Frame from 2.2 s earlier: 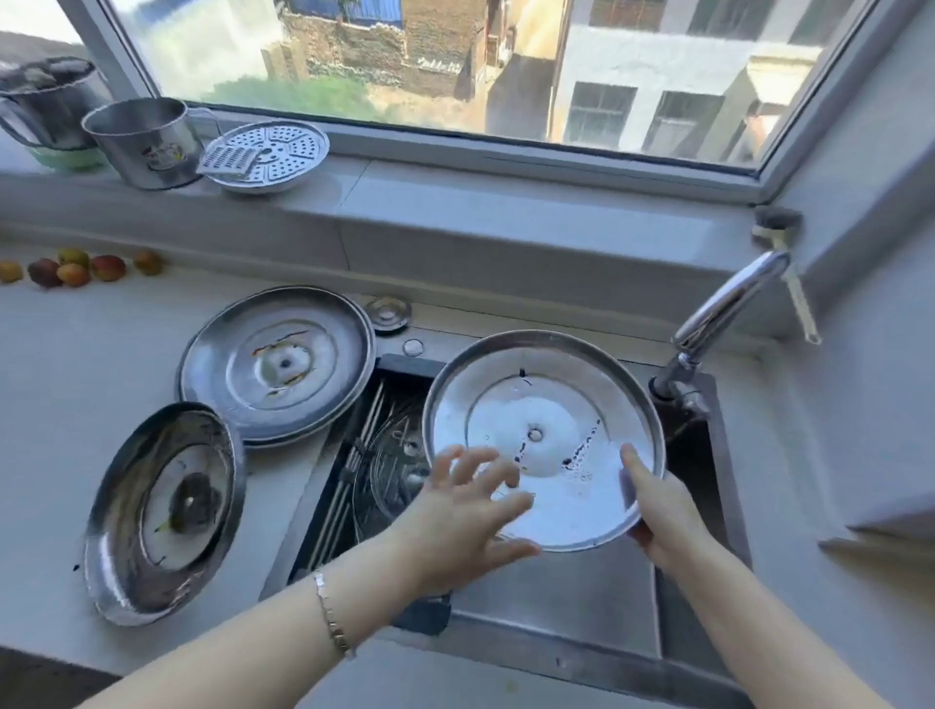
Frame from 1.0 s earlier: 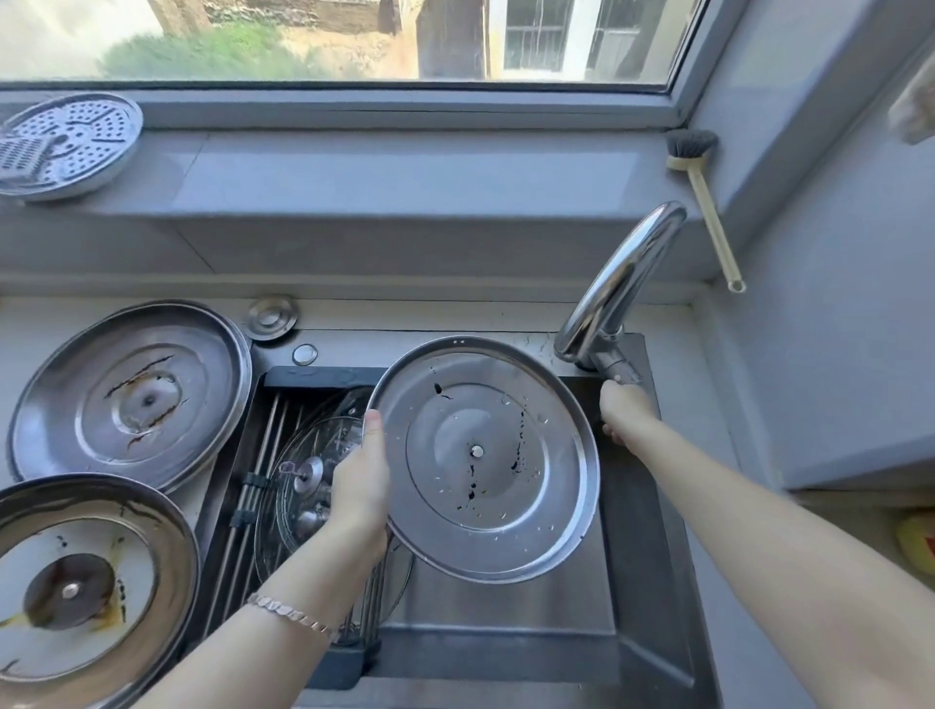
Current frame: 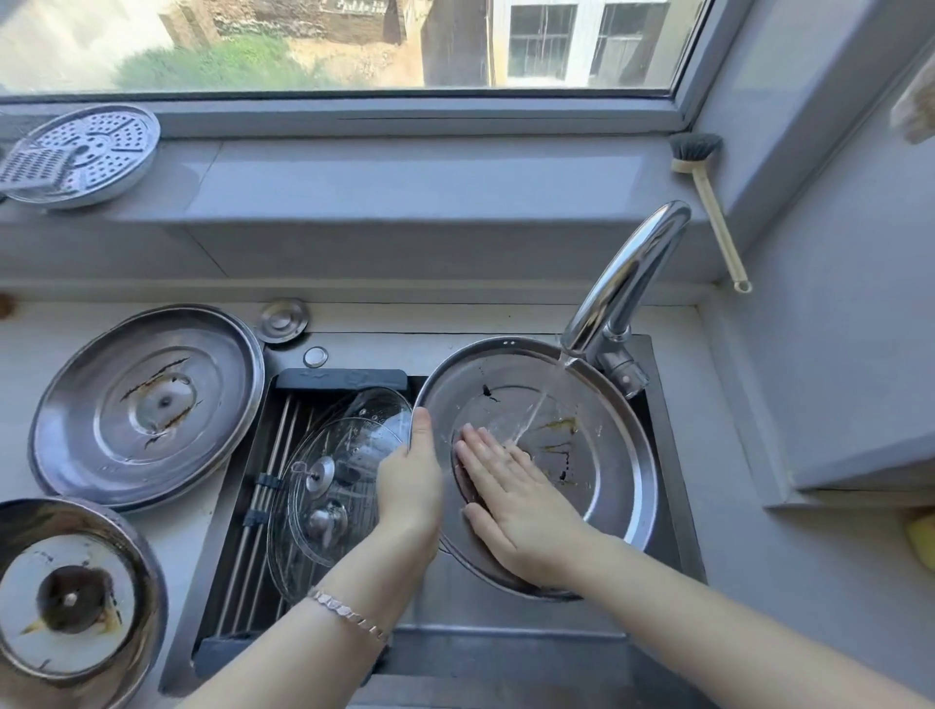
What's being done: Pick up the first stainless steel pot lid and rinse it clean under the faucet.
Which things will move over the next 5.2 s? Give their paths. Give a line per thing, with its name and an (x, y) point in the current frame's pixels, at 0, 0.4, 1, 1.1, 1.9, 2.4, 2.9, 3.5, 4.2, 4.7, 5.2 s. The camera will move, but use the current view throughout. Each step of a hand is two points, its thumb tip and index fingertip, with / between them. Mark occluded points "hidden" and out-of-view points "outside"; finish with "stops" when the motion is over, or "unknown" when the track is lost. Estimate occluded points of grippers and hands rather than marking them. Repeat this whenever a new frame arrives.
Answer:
steel pot lid with white knob: (533, 465) (527, 469) (477, 444) (478, 441) (548, 514) (558, 525) (521, 502) (504, 417) (541, 510) (504, 441) (544, 527)
left hand: (415, 401)/(440, 435) (402, 414)/(434, 463) (361, 410)/(396, 468) (360, 408)/(393, 463) (411, 451)/(447, 509) (423, 463)/(445, 498) (393, 444)/(418, 508) (449, 441)/(455, 455) (402, 443)/(420, 510) (374, 414)/(414, 452) (487, 488)/(495, 518)
right hand: (456, 508)/(456, 438) (470, 486)/(490, 409) (499, 514)/(514, 442) (492, 558)/(489, 467) (479, 470)/(494, 405) (433, 512)/(437, 437) (508, 446)/(536, 391) (537, 526)/(543, 558) (465, 428)/(488, 372) (487, 588)/(449, 537) (528, 588)/(509, 519)

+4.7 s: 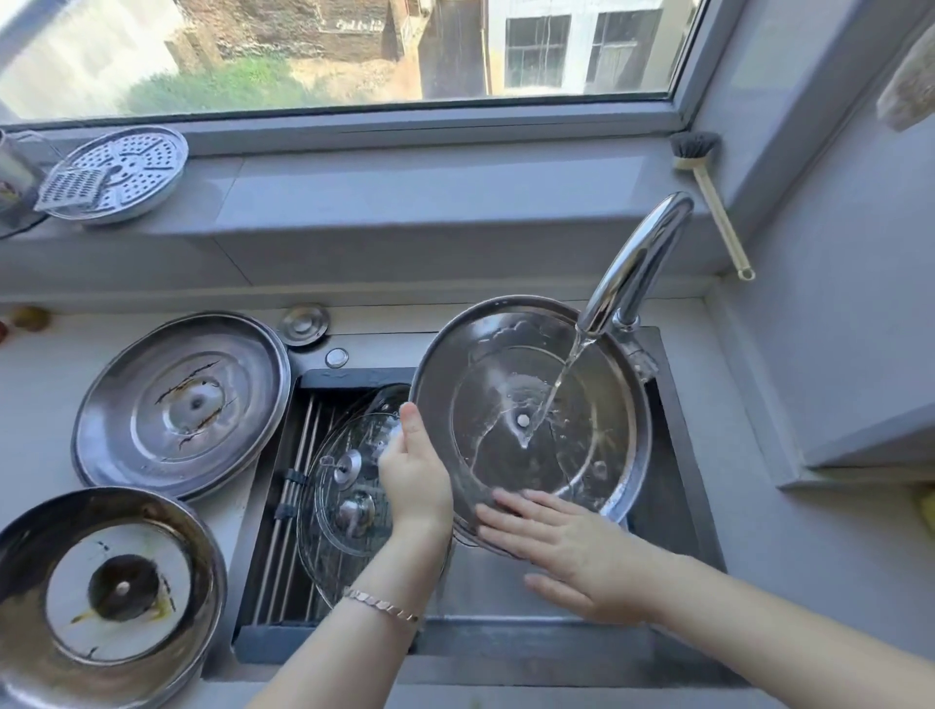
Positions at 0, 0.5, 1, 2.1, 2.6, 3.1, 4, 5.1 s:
steel pot lid with white knob: (527, 421) (566, 506) (574, 514) (540, 475) (532, 476) (508, 472) (466, 435) (520, 441)
left hand: (405, 399)/(443, 433) (510, 471)/(518, 500) (536, 462)/(489, 481) (465, 410)/(506, 437) (478, 411)/(492, 484) (406, 422)/(452, 433) (368, 425)/(410, 436) (457, 399)/(476, 419)
right hand: (516, 560)/(477, 515) (554, 560)/(532, 498) (601, 510)/(583, 480) (471, 406)/(497, 358) (528, 333)/(547, 368) (563, 448)/(572, 423) (481, 492)/(478, 415) (561, 459)/(536, 425)

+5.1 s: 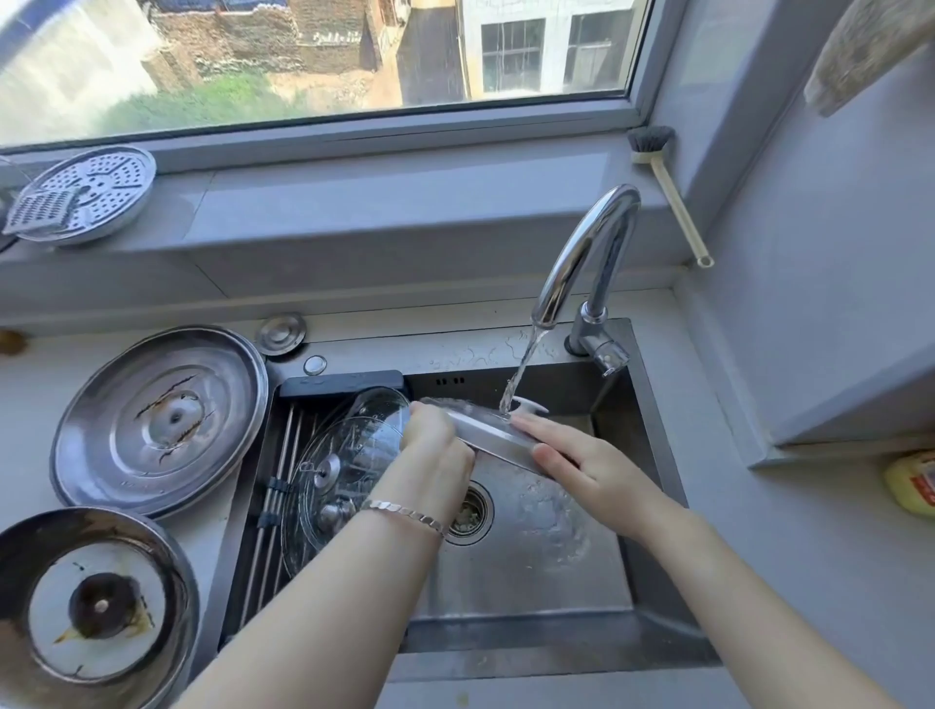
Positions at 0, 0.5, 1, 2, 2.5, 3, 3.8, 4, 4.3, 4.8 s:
steel pot lid with white knob: (489, 434) (501, 455) (455, 459) (524, 457) (517, 450) (585, 516) (572, 477) (545, 500) (491, 484) (501, 497)
left hand: (425, 396)/(447, 416) (408, 396)/(445, 421) (351, 396)/(396, 412) (408, 425)/(449, 434) (405, 452)/(445, 445) (517, 490)/(500, 513) (475, 488)/(485, 486) (448, 490)/(468, 470) (471, 453)/(471, 429) (471, 461)/(472, 449)
right hand: (523, 447)/(501, 416) (511, 452)/(493, 415) (494, 419)/(502, 404) (610, 419)/(588, 437) (618, 418)/(602, 416) (624, 504)/(616, 523) (660, 415)/(656, 399) (636, 490)/(632, 480) (598, 395)/(594, 377) (546, 379)/(558, 376)

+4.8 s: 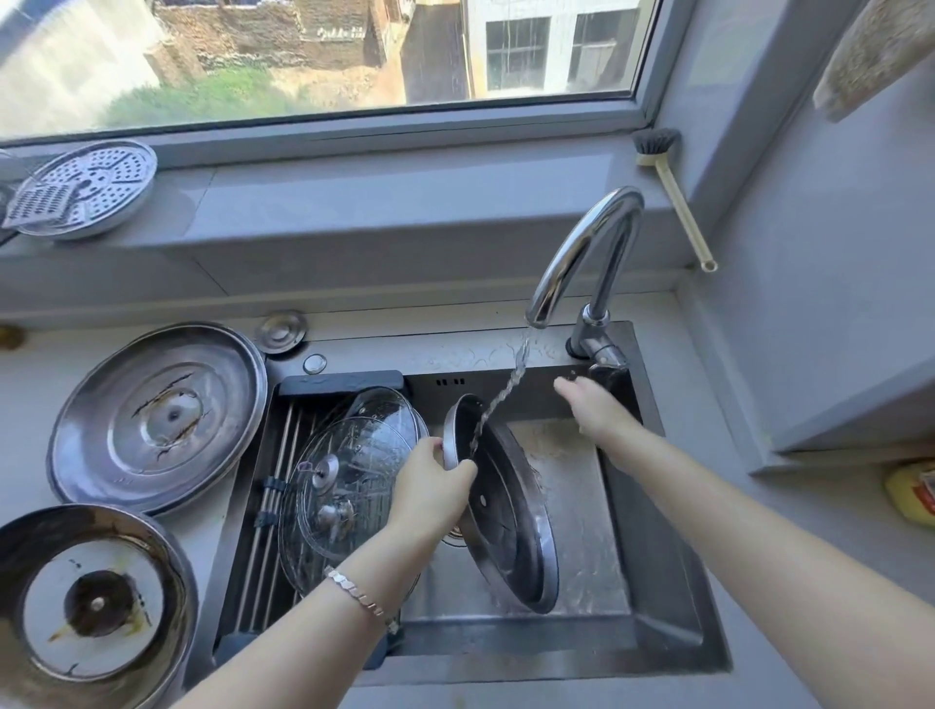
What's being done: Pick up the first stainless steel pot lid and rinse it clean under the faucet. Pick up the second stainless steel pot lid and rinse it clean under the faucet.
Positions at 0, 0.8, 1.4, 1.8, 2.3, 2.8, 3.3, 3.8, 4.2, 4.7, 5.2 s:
steel pot lid with white knob: (501, 501) (560, 521) (518, 504) (360, 473) (335, 527) (333, 517) stops
steel pot lid with glass center and black knob: (85, 614) (85, 614) (85, 614) (85, 614) (85, 614) (85, 614) (90, 623) (229, 602) (479, 516) (501, 461) (503, 449)
left hand: (471, 465)/(472, 453) (437, 512)/(444, 497) (304, 543)/(306, 522) (230, 564)/(236, 545) (198, 576)/(202, 557) (205, 570)/(205, 528) (136, 549)/(167, 548) (187, 430)/(153, 472) (362, 426)/(367, 479) (376, 412)/(380, 451) (379, 403)/(405, 453)
right hand: (548, 382)/(559, 379) (625, 481)/(613, 487) (559, 429)/(559, 453) (359, 399)/(358, 428) (357, 487)/(358, 502) (355, 506)/(364, 477) (362, 542)/(356, 540) (435, 484)/(414, 520) (589, 442)/(562, 447) (578, 351)/(595, 377) (600, 368)/(590, 378)

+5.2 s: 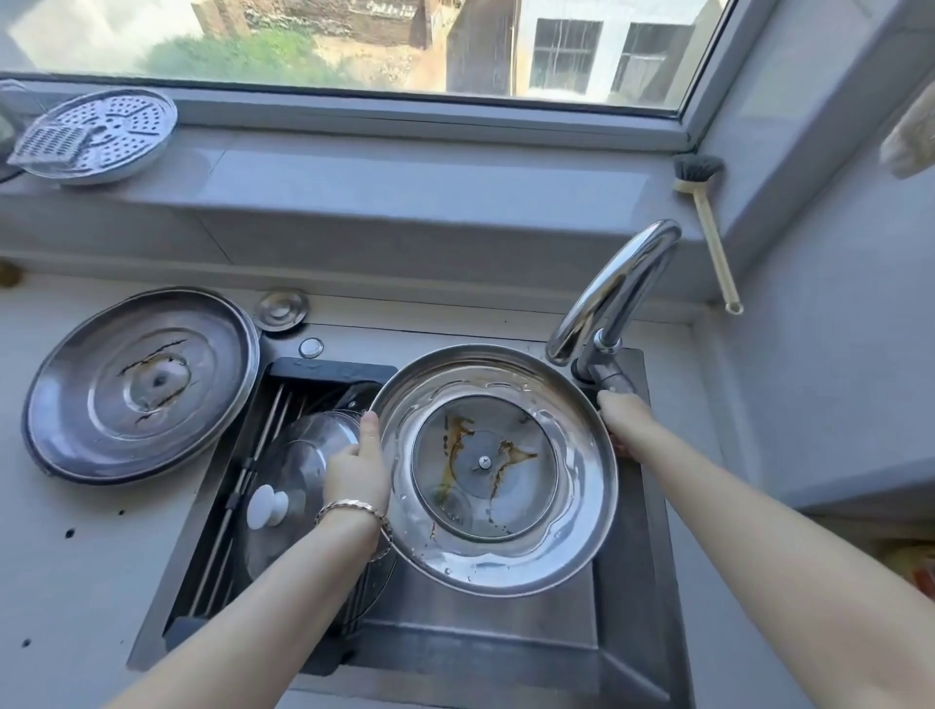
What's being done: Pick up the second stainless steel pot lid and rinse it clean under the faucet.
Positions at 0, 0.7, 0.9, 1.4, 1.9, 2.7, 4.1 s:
steel pot lid with glass center and black knob: (491, 469) (491, 465) (516, 468) (507, 475) (525, 492) (515, 474) (472, 530)
left hand: (367, 406)/(387, 463) (365, 399)/(384, 458) (391, 401)/(406, 462) (374, 413)/(400, 474) (393, 413)/(415, 466) (384, 413)/(412, 460) (432, 418)/(441, 395)
right hand: (603, 399)/(592, 407) (615, 372)/(631, 367) (447, 474)/(470, 411) (460, 478)/(487, 405) (421, 478)/(446, 397) (418, 545)/(388, 487) (525, 513)/(517, 538)

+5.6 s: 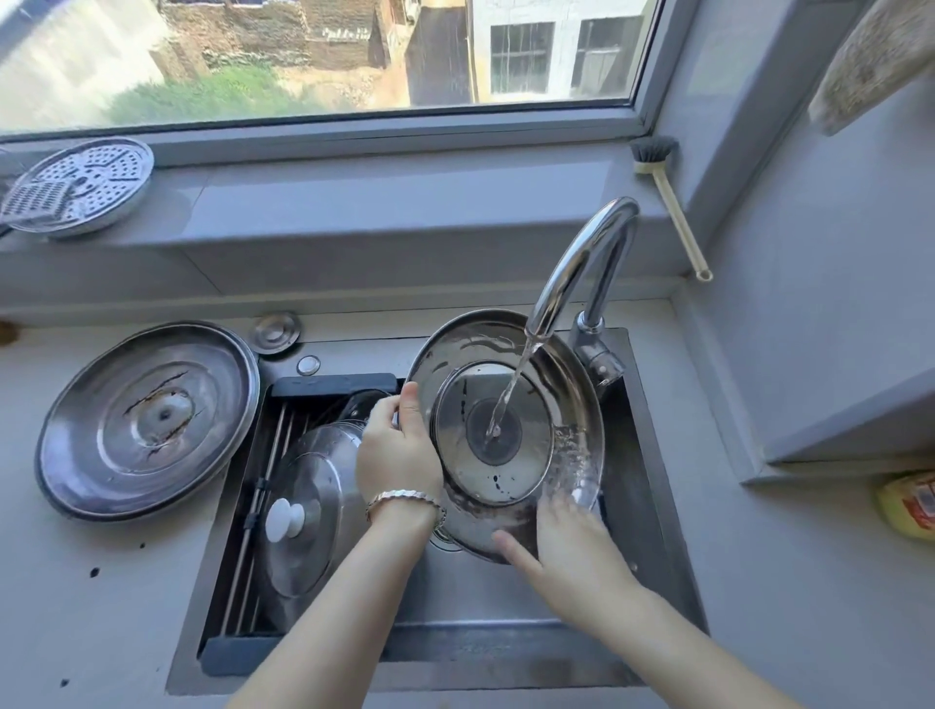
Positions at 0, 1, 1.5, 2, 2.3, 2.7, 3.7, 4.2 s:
steel pot lid with glass center and black knob: (504, 434) (541, 496) (499, 470) (502, 485) (486, 471) (495, 454) (439, 425) (440, 429)
left hand: (403, 378)/(420, 414) (526, 465)/(502, 507) (424, 414)/(466, 449) (452, 426)/(453, 495) (437, 417)/(439, 483) (422, 410)/(437, 469) (333, 416)/(380, 423) (328, 426)/(364, 432)
right hand: (502, 530)/(535, 496) (535, 431)/(542, 448) (453, 456)/(465, 387) (492, 372)/(491, 358) (453, 378)/(489, 348) (511, 341)/(516, 352) (419, 478)/(411, 410) (474, 441)/(487, 401)

